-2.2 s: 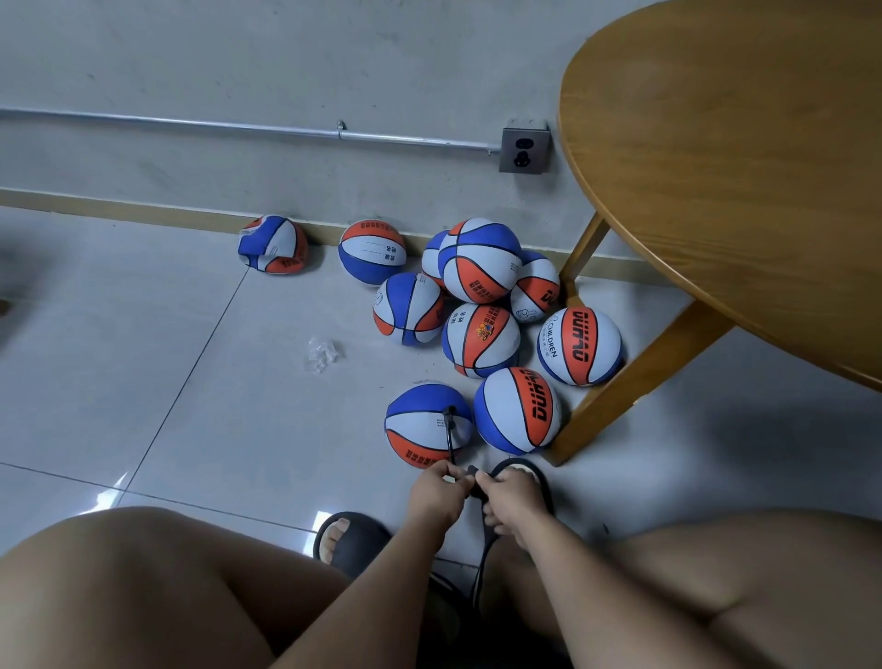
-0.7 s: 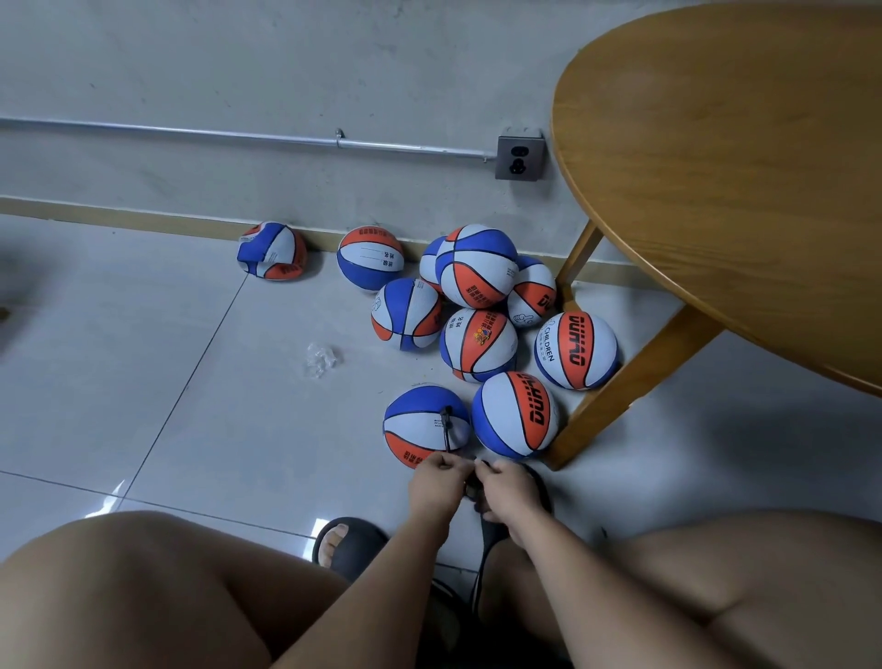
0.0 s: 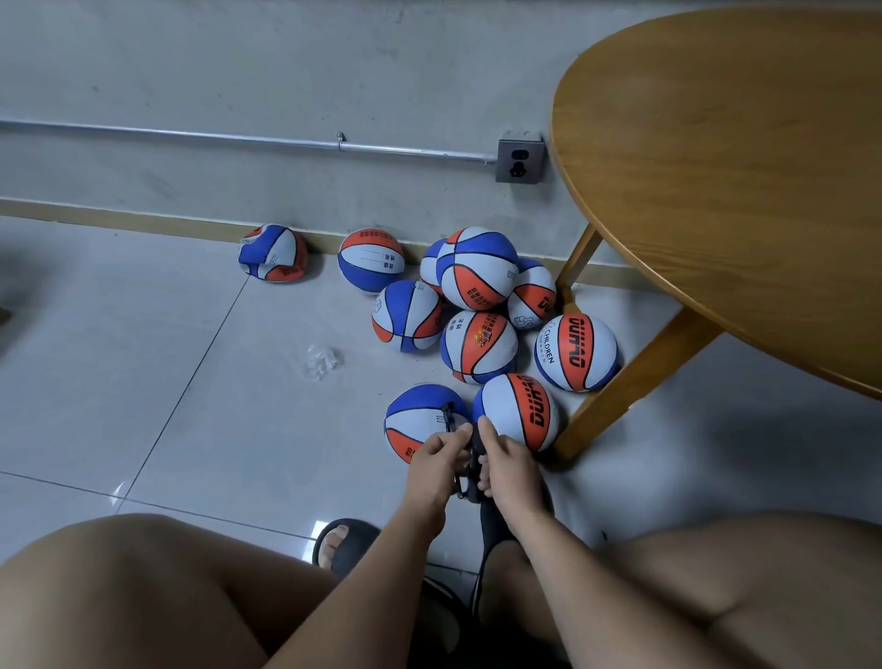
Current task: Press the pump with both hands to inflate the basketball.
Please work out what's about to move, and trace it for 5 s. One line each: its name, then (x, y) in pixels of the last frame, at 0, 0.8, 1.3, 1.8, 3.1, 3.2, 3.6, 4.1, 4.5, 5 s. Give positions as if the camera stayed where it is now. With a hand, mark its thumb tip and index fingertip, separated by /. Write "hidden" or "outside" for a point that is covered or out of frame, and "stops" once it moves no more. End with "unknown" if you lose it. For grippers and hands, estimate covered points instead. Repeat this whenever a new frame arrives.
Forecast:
black hand pump with hose: (471, 462) (471, 473) (469, 459) (471, 488) (478, 483) (476, 478) (473, 454) (474, 477) stops
left hand: (468, 430)/(464, 453) (467, 450)/(465, 472) (462, 434)/(464, 456) (468, 477)/(464, 496) (472, 478)/(471, 494) (469, 468)/(468, 483) (463, 421)/(460, 442) (466, 462)/(464, 485) (478, 470)/(475, 489) (467, 447)/(461, 470)
right hand: (484, 418)/(477, 464) (479, 441)/(472, 466) (477, 432)/(478, 459) (477, 478)/(487, 495) (491, 470)/(487, 485) (486, 461)/(483, 477) (478, 421)/(484, 440) (480, 466)/(484, 483) (493, 473)/(498, 479) (465, 409)/(468, 416)

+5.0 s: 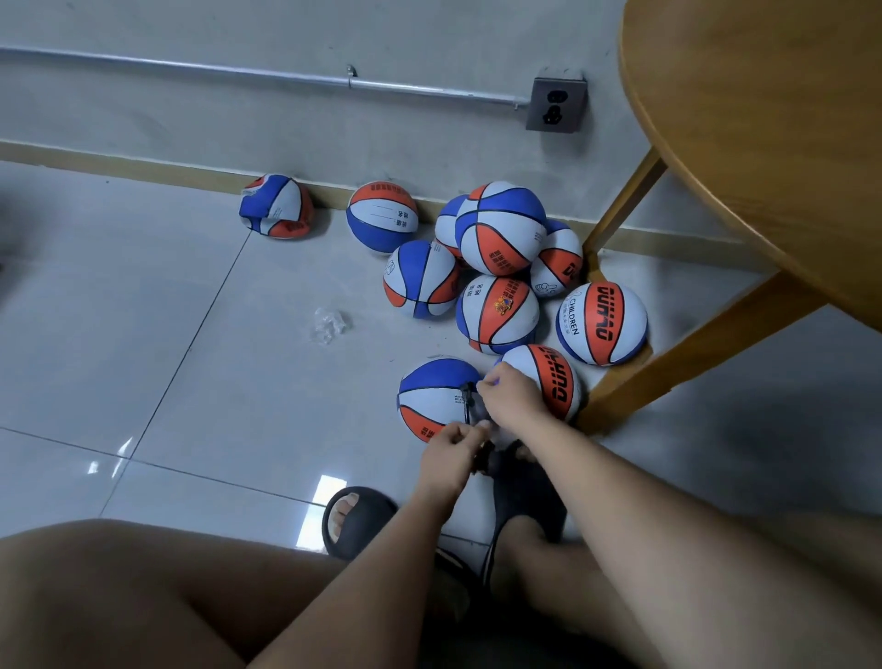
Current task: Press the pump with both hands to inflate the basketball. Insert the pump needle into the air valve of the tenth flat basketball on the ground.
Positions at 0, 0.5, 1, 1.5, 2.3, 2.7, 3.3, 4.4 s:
blue, white and orange basketball: (440, 400) (444, 397) (445, 398) (447, 391) (362, 331) (326, 270) (335, 269) (337, 270)
flat blue, white and orange basketball: (276, 206) (276, 206) (276, 206) (276, 206) (276, 206) (276, 206) (276, 206) (259, 213)
left hand: (487, 424)/(479, 447) (459, 416)/(439, 364) (464, 426)/(441, 366) (460, 407)/(438, 350) (378, 352)/(354, 293) (337, 279)/(305, 235) (292, 245)/(279, 230) (253, 236)/(244, 233)
right hand: (484, 383)/(486, 390) (460, 380)/(478, 388) (465, 381)/(480, 391) (480, 376)/(499, 385) (422, 346)/(430, 342) (346, 285)/(352, 251) (336, 276)/(324, 240) (335, 274)/(322, 238)

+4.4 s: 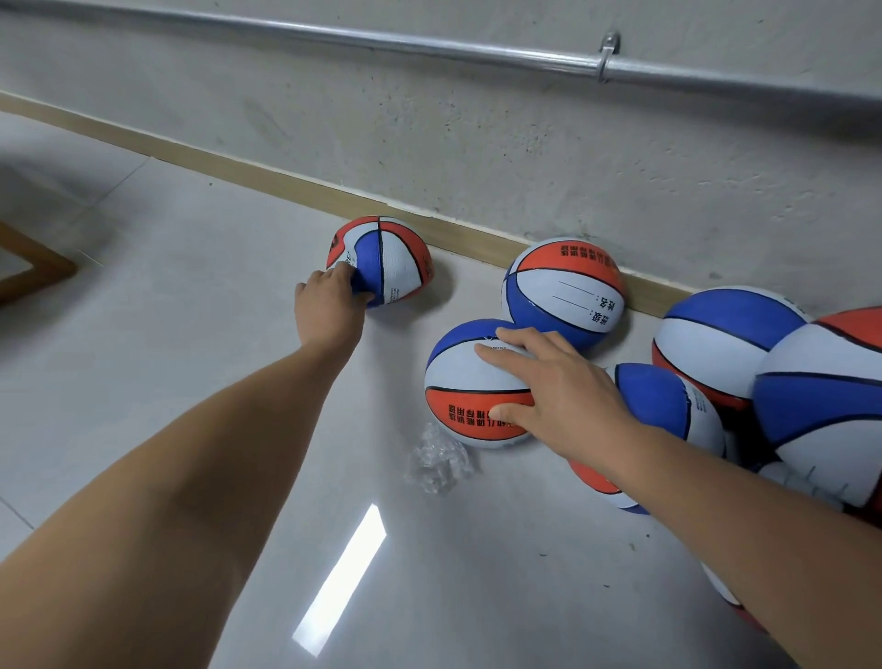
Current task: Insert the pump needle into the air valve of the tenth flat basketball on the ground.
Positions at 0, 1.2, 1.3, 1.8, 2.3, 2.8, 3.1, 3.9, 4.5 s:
flat blue, white and orange basketball: (379, 261) (495, 614) (538, 632) outside outside (604, 652) outside outside outside
left hand: (363, 293)/(351, 287) (443, 611)/(434, 609) (489, 628)/(477, 625) outside outside outside/(562, 620) outside outside outside
right hand: (489, 404)/(480, 335) (664, 604)/(646, 564) (719, 664)/(705, 647) outside outside outside outside outside outside

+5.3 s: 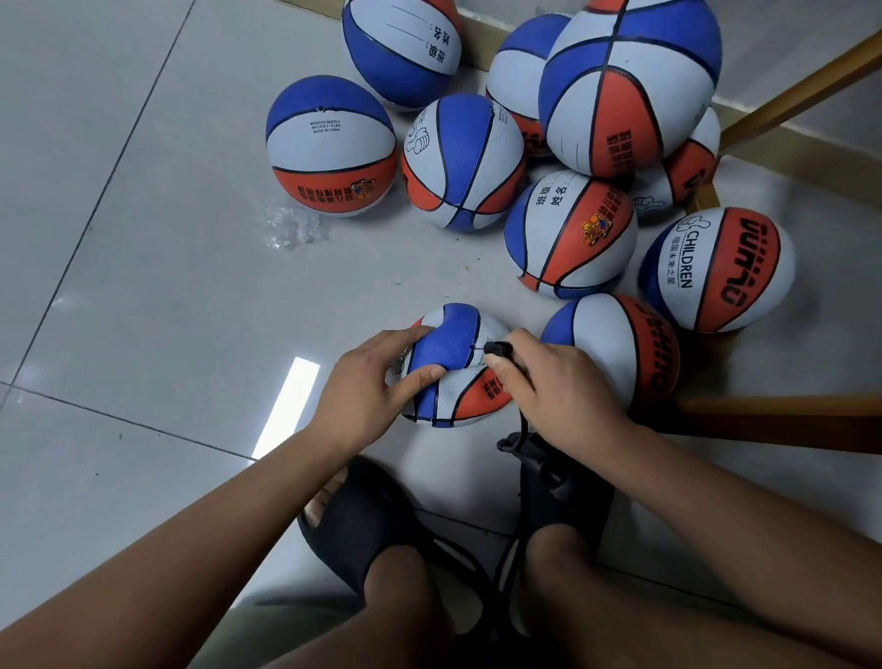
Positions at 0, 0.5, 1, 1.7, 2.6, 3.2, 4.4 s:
left hand: (437, 364)/(432, 331) (437, 364)/(430, 331) (439, 366)/(431, 332) (447, 369)/(436, 332) (443, 364)/(434, 329) (444, 367)/(432, 325) (443, 384)/(432, 336)
right hand: (494, 353)/(517, 366) (494, 353)/(516, 365) (492, 352)/(512, 365) (479, 348)/(502, 347) (479, 340)/(508, 340) (466, 338)/(491, 341) (455, 347)/(483, 369)

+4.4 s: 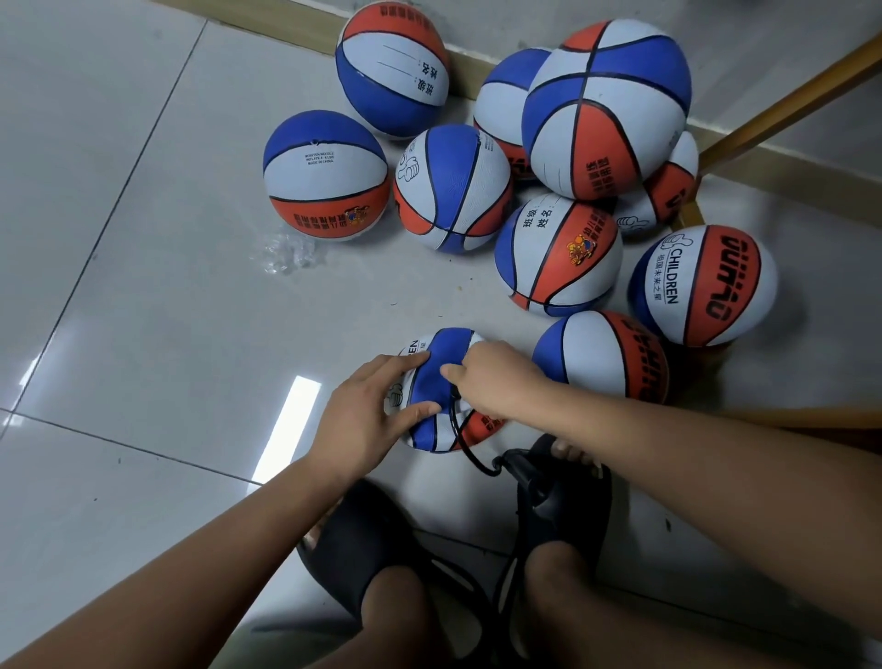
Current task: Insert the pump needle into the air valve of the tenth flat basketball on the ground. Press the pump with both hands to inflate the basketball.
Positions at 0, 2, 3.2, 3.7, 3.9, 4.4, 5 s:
black hand pump with hose: (531, 473) (558, 525) (547, 492) (585, 503) (569, 505) (586, 500) (561, 505)
flat blue, white and orange basketball: (448, 389) (484, 417) stops
left hand: (436, 403)/(425, 356) (527, 534)/(530, 501) (539, 498)/(535, 507) (571, 463)/(561, 462) (548, 486)/(540, 491) (571, 457)/(558, 483) (548, 502)/(538, 503)
right hand: (448, 366)/(476, 388) (591, 544)/(585, 548) (562, 490)/(567, 493) (595, 463)/(610, 482) (588, 493)/(595, 517) (615, 468)/(607, 490) (574, 508)/(574, 527)

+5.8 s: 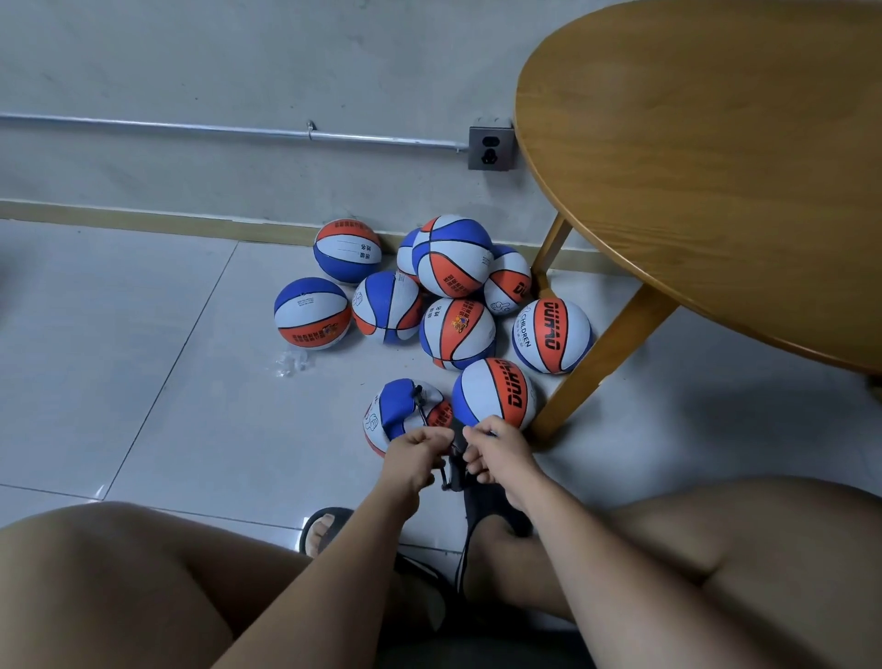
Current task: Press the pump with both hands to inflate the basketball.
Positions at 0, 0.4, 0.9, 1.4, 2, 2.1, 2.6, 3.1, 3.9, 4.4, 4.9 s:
black hand pump with hose: (456, 450) (460, 475) (453, 446) (459, 473) (456, 446) (459, 455) (454, 442) (460, 462) (457, 436) (461, 465) (456, 434)
left hand: (447, 438)/(447, 443) (452, 474)/(449, 487) (439, 431)/(436, 435) (447, 471)/(448, 480) (443, 435)/(440, 444) (446, 448)/(444, 457) (443, 427)/(438, 434) (448, 455)/(444, 462) (445, 420)/(435, 427) (450, 462)/(446, 471) (447, 419)/(440, 426)
right hand: (467, 433)/(471, 444) (470, 473)/(476, 483) (469, 424)/(468, 438) (474, 464)/(470, 475) (472, 422)/(470, 438) (475, 435)/(474, 450) (469, 415)/(466, 431) (470, 446)/(475, 462) (467, 411)/(470, 428) (470, 452)/(473, 467) (468, 408)/(472, 425)

